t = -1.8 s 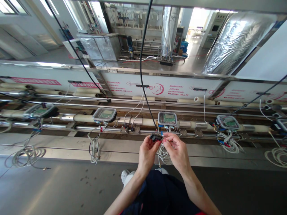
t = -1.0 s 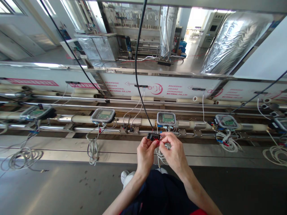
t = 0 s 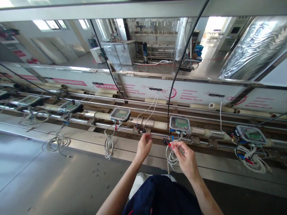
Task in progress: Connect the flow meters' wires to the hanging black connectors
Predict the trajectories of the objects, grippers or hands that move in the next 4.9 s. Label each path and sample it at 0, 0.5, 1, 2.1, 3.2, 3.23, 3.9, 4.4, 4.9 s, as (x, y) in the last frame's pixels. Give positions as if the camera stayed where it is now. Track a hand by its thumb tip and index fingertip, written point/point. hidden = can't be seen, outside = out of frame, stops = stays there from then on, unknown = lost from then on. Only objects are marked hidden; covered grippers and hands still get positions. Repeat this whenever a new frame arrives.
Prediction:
black connector on black cable: (167, 143) (163, 144) (157, 142) (161, 140) hidden hidden hidden (164, 130) (164, 130)
black connector on white cable: (144, 130) (144, 129) (149, 125) (155, 127) (157, 126) (157, 126) (156, 127) (155, 132) (155, 132)
thin flow meter wire: (172, 145) (168, 145) (161, 139) (160, 132) (160, 132) (160, 132) (160, 132) (162, 136) (162, 136)
left hand: (151, 141)/(152, 135) (147, 130)/(145, 127) (149, 128)/(149, 124) (156, 129)/(152, 128) (158, 130)/(152, 128) (158, 130)/(152, 128) (157, 131)/(152, 128) (145, 140)/(142, 138) (114, 142)/(115, 138)
right hand: (173, 147)/(172, 147) (170, 142)/(168, 145) (161, 138)/(159, 140) (159, 132)/(160, 135) (158, 133)/(159, 137) (158, 133)/(159, 136) (160, 133)/(160, 135) (159, 144)/(159, 141) (136, 140)/(136, 138)

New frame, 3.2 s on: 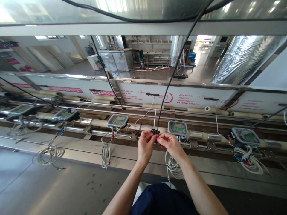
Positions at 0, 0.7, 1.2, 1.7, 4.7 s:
black connector on white cable: (155, 131) (154, 133) (154, 138) stops
thin flow meter wire: hidden hidden hidden (107, 145) (121, 159)
left hand: (157, 136)/(151, 134) (156, 137)/(150, 134) (144, 146)/(141, 145) (111, 150)/(113, 145) unknown
right hand: (157, 139)/(158, 142) (158, 139)/(159, 140) (158, 149)/(158, 147) (135, 147)/(135, 145) (125, 158)/(126, 163)

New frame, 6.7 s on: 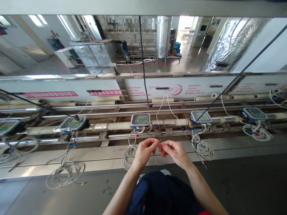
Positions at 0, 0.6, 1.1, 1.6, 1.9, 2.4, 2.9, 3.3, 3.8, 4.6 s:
black connector on black cable: (149, 106) (149, 106) (149, 106) (149, 106) (149, 106) (149, 106) (149, 105) (148, 109) (151, 128) (148, 127)
thin flow meter wire: (160, 146) (160, 145) (159, 143) (160, 142) (162, 148) (160, 141) (166, 138) (166, 136) (158, 133) (155, 133)
left hand: (160, 142)/(159, 145) (160, 141)/(159, 144) (157, 139)/(157, 140) (157, 143)/(157, 145) (164, 150)/(162, 151) (159, 140)/(157, 141) (150, 116)/(149, 110) (152, 111)/(150, 108) (148, 130)/(145, 126) (151, 132)/(142, 131)
right hand: (162, 146)/(160, 149) (162, 144)/(161, 148) (161, 144)/(159, 144) (162, 142)/(161, 144) (163, 144)/(163, 147) (161, 144)/(160, 146) (167, 134)/(166, 137) (168, 133)/(166, 135) (160, 133)/(160, 135) (156, 133)/(158, 137)

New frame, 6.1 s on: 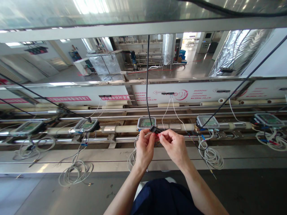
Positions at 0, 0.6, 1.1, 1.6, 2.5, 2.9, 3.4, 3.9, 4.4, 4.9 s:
black connector on black cable: (155, 130) (155, 130) (156, 130) (167, 124) stops
black connector on white cable: (165, 133) (165, 133) (165, 133) (165, 133) (165, 133) (164, 132) (156, 128) (156, 128) (159, 127) (159, 128)
thin flow meter wire: (159, 136) (159, 135) (160, 135) (171, 138) (178, 135) (174, 133) (167, 130) (165, 132) stops
left hand: (155, 134)/(151, 132) (156, 134)/(151, 132) (157, 135)/(153, 132) (165, 141)/(167, 146) (160, 131)/(161, 133) (164, 135)/(166, 134) (157, 130)/(156, 128) (156, 130)/(154, 129) (159, 130)/(156, 130) (159, 131)/(157, 131)
right hand: (160, 136)/(160, 140) (161, 135)/(160, 139) (162, 136)/(161, 139) (174, 139)/(173, 135) (180, 138)/(178, 139) (177, 135)/(175, 136) (170, 132)/(169, 134) (168, 134)/(167, 137) stops

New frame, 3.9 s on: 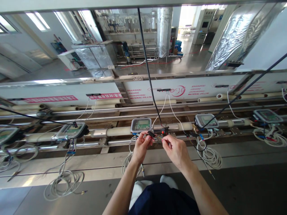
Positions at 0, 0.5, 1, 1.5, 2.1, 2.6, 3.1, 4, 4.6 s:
black connector on white cable: (151, 134) (154, 133) (155, 134) (155, 133) (157, 134) (159, 135) (161, 131) hidden hidden
left hand: (151, 137)/(149, 134) (155, 137)/(151, 136) (155, 137)/(152, 137) (155, 137)/(152, 136) (155, 139)/(155, 137) (156, 140)/(157, 136) unknown
right hand: (164, 141)/(164, 144) (163, 141)/(162, 145) (163, 141)/(163, 144) (163, 141)/(162, 144) (163, 141)/(162, 144) (165, 140)/(163, 141) (165, 138)/(162, 136) outside (56, 166)/(58, 166)

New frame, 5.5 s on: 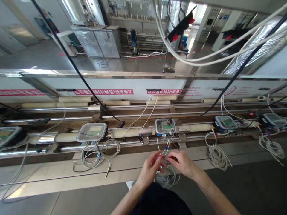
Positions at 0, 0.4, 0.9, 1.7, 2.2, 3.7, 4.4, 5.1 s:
black connector on black cable: (170, 122) (170, 122) (170, 122) (170, 122) (170, 122) (170, 122) (169, 121) (175, 140)
thin flow meter wire: (165, 158) (170, 157) (175, 158) (177, 151) (176, 149) (177, 153) (192, 149) (187, 148)
left hand: (162, 159)/(163, 155) (176, 175)/(178, 180) (185, 171)/(185, 174) (186, 157)/(186, 166) (184, 153)/(179, 151) (186, 156)/(181, 155) (173, 125)/(172, 118) (182, 146)/(175, 140)
right hand: (168, 159)/(168, 162) (179, 162)/(174, 160) (180, 159)/(180, 160) (184, 152)/(180, 146) (182, 156)/(180, 158) (188, 160)/(184, 157) (201, 151)/(198, 154) (196, 151)/(194, 154)

